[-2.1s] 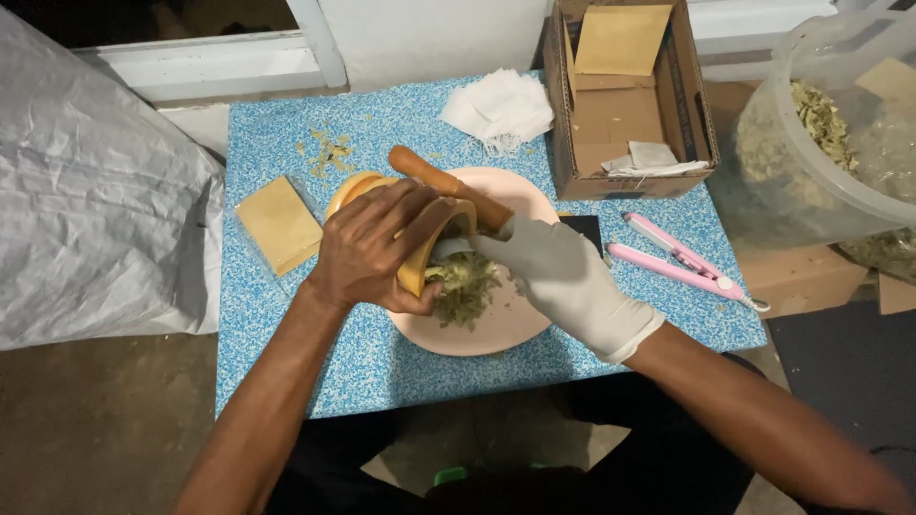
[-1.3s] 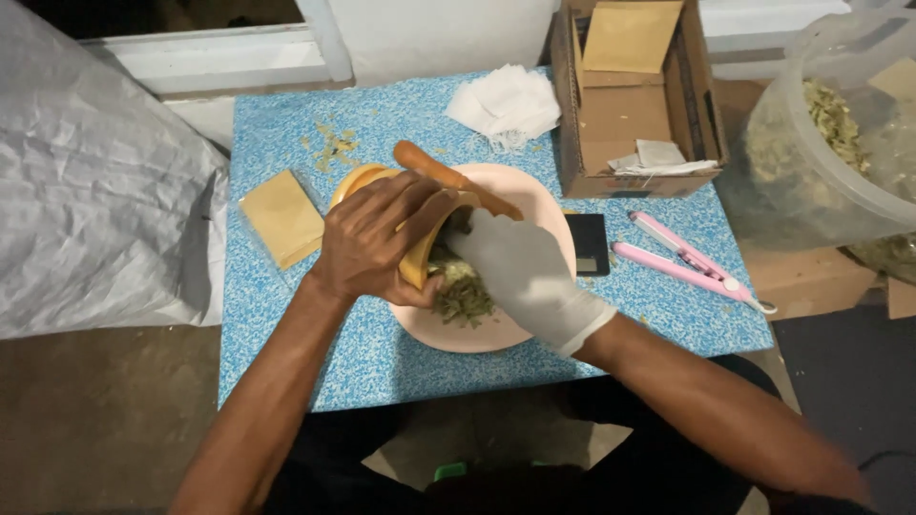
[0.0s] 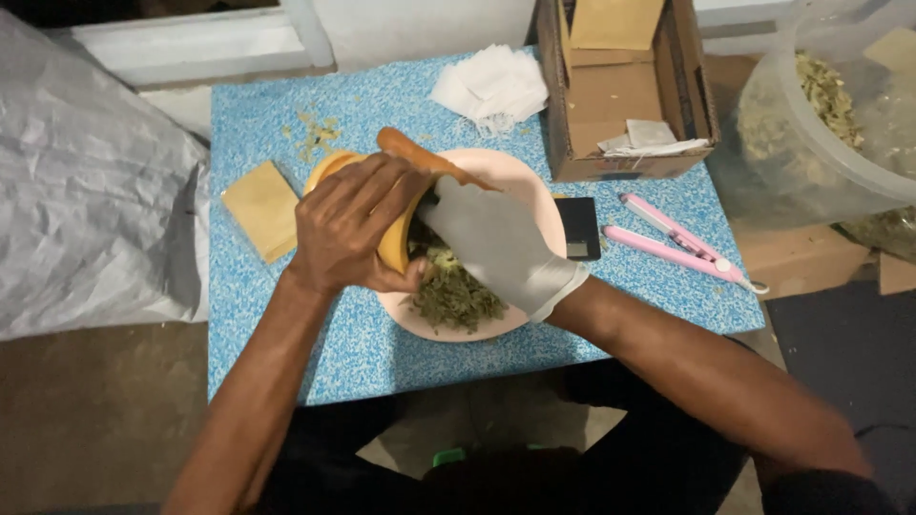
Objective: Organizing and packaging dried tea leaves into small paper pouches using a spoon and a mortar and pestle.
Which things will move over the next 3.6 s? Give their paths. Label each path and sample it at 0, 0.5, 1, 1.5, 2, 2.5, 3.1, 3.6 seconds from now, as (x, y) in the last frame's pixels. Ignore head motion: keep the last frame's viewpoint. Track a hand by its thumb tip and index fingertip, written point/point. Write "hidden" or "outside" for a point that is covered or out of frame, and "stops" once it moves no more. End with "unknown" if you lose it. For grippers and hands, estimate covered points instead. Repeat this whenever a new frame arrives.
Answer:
white plastic spoon: hidden (442, 225) (437, 188) (431, 214) (415, 186) (418, 220) (409, 216) (439, 203)
pile of dried green tea leaves: (455, 290) (462, 282) (464, 274) (461, 279) (458, 283) (456, 282) (463, 278) (462, 269)
left hand: (436, 260)/(422, 175) (430, 255)/(418, 170) (424, 251)/(415, 167) (422, 250)/(416, 166) (414, 246)/(407, 156) (410, 246)/(401, 153) (415, 249)/(406, 155) (414, 248)/(405, 160)
right hand: (429, 202)/(428, 202) (435, 213)/(462, 230) (461, 194)/(472, 205) (436, 199)/(454, 223) (433, 190)/(445, 216) (443, 204)/(450, 220) (384, 176)/(381, 182) (481, 211)/(482, 220)

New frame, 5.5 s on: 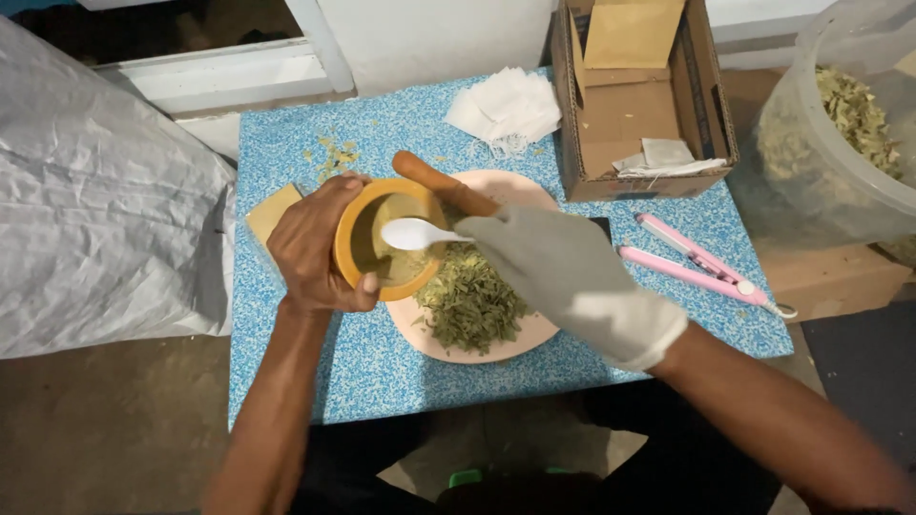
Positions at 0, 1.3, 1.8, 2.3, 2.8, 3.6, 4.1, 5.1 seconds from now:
yellow wooden mortar: (386, 239) (298, 215) (311, 210) (318, 214) (308, 224) (311, 216) (361, 202) (275, 107)
brown wooden pestle: (454, 190) (454, 190) (436, 187) (406, 73) (242, 167) (210, 113) stops
white plastic spoon: (422, 233) (491, 250) (486, 250) (486, 250) hidden hidden hidden (506, 239)
left hand: (375, 277)/(360, 190) (256, 243)/(232, 172) (273, 239)/(250, 168) (280, 233)/(270, 169) (273, 236)/(267, 169) (263, 230)/(250, 171) (416, 250)/(286, 155) (312, 106)/(206, 85)
right hand: (469, 222)/(438, 223) (526, 250)/(536, 250) (448, 208)/(451, 160) (433, 77)/(423, 2) (285, 193)/(277, 143) (310, 188)/(347, 133) (398, 178)/(415, 128) (519, 236)/(515, 220)

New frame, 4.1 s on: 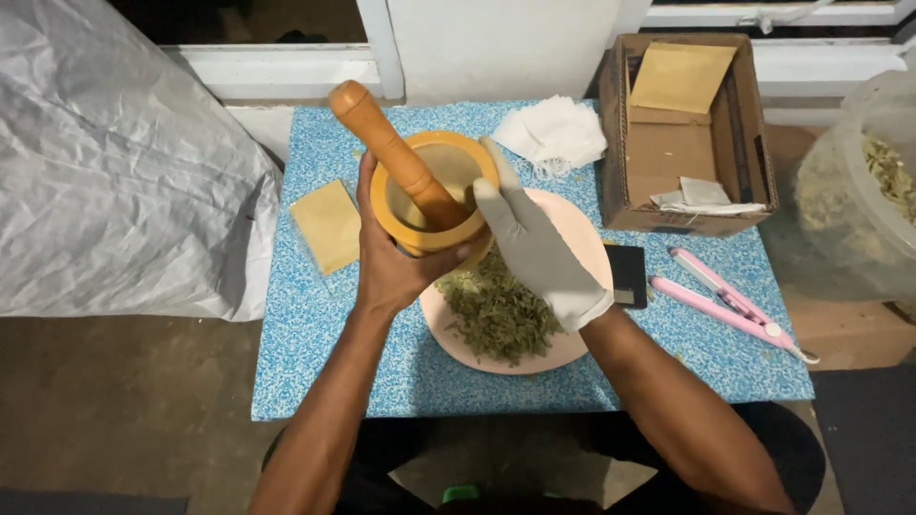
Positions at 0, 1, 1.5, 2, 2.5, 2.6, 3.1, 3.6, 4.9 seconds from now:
yellow wooden mortar: (434, 200) (348, 104) (353, 115) (349, 120) (354, 134) stops
white plastic spoon: hidden (544, 255) (545, 255) (544, 256) (545, 259) (545, 257) (558, 253) (544, 298) (504, 254)
left hand: (475, 253)/(364, 149) (383, 107)/(289, 75) (387, 120)/(296, 88) (385, 125)/(270, 108) (398, 235)/(408, 225) (413, 260)/(416, 248) (423, 268)/(419, 246) (422, 269)/(418, 246) (416, 275)/(417, 249)
right hand: (484, 181)/(492, 138) (561, 253)/(557, 238) (568, 263)/(561, 252) (569, 265)/(565, 253) (571, 282)/(583, 276) (572, 283)/(585, 276) (592, 273)/(580, 258) (594, 301)/(567, 299) (542, 257)/(540, 254)

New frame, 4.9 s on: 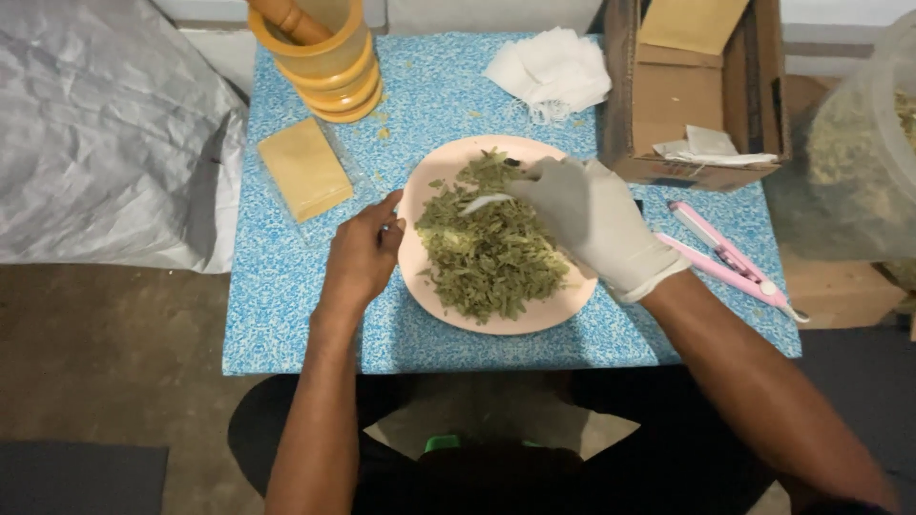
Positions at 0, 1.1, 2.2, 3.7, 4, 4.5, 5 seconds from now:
white plastic spoon: (491, 200) (525, 214) (519, 200) (518, 189) stops
left hand: (394, 222)/(395, 195) (395, 221)/(395, 193) (403, 210)/(409, 191) (391, 208)/(404, 190) (387, 208)/(403, 192) (386, 205)/(385, 202) (379, 211)/(371, 203)
right hand: (532, 203)/(530, 201) (580, 212)/(564, 210) (560, 212)/(542, 203) (515, 228)/(515, 225) (492, 247)/(497, 242) (488, 249)/(497, 243) (496, 226)/(502, 219)

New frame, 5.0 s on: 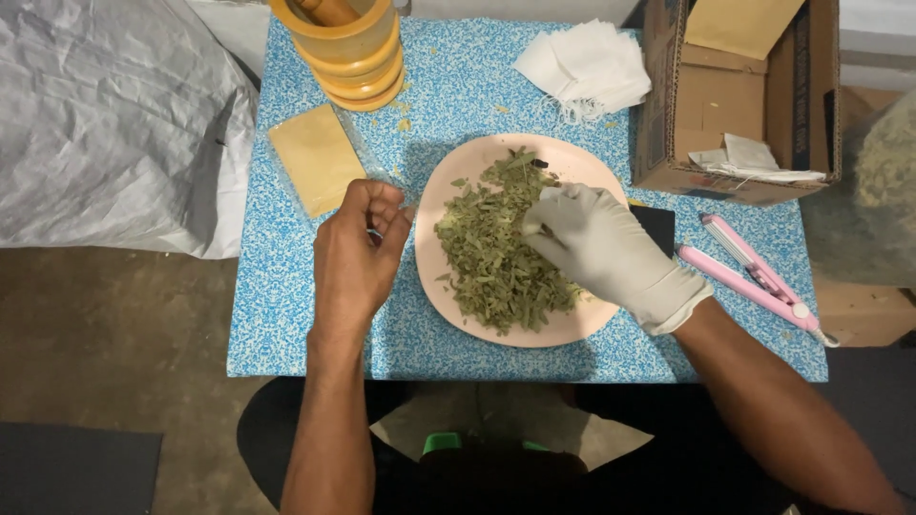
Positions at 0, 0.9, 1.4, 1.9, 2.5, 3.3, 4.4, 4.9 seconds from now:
white plastic spoon: (573, 206) (573, 206) (573, 206) (593, 207) (599, 262) (579, 220) (577, 238) (548, 240)
left hand: (405, 212)/(397, 204) (419, 209)/(419, 205) stops
right hand: (526, 233)/(533, 225) (526, 155)/(531, 156) (592, 205)/(598, 204) (631, 203)/(629, 205) (594, 246)/(608, 249) (617, 199)/(617, 208) (559, 226)/(593, 213) (567, 211)/(594, 219)

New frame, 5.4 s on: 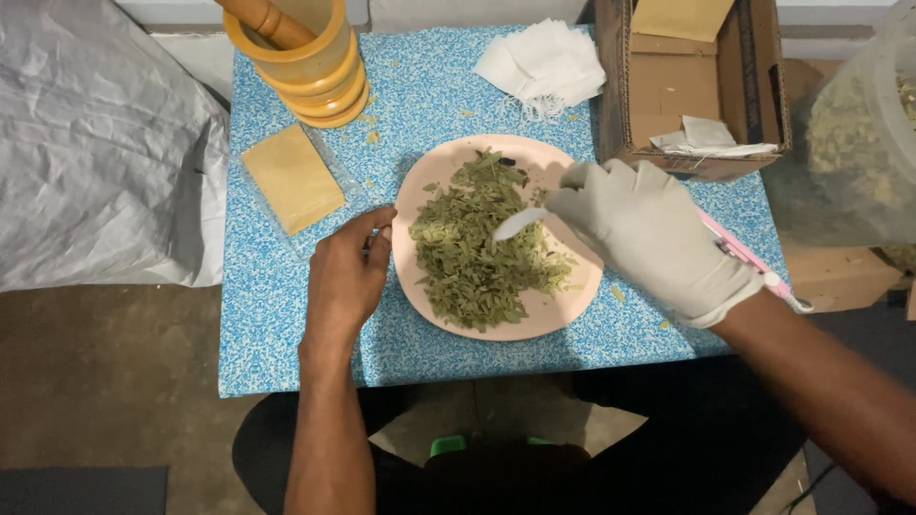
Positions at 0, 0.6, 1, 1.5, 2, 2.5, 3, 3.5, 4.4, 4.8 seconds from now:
white plastic spoon: (524, 220) (548, 200) (574, 197) (558, 226) hidden hidden hidden (560, 228) hidden hidden
right hand: (568, 191)/(575, 209) (589, 196)/(599, 201) (606, 201)/(606, 192) (587, 230)/(597, 236) (470, 227)/(445, 219) (452, 228)/(440, 211) (456, 219)/(456, 208) (519, 140)/(530, 130) (507, 220)/(518, 206) (501, 221)/(512, 203)

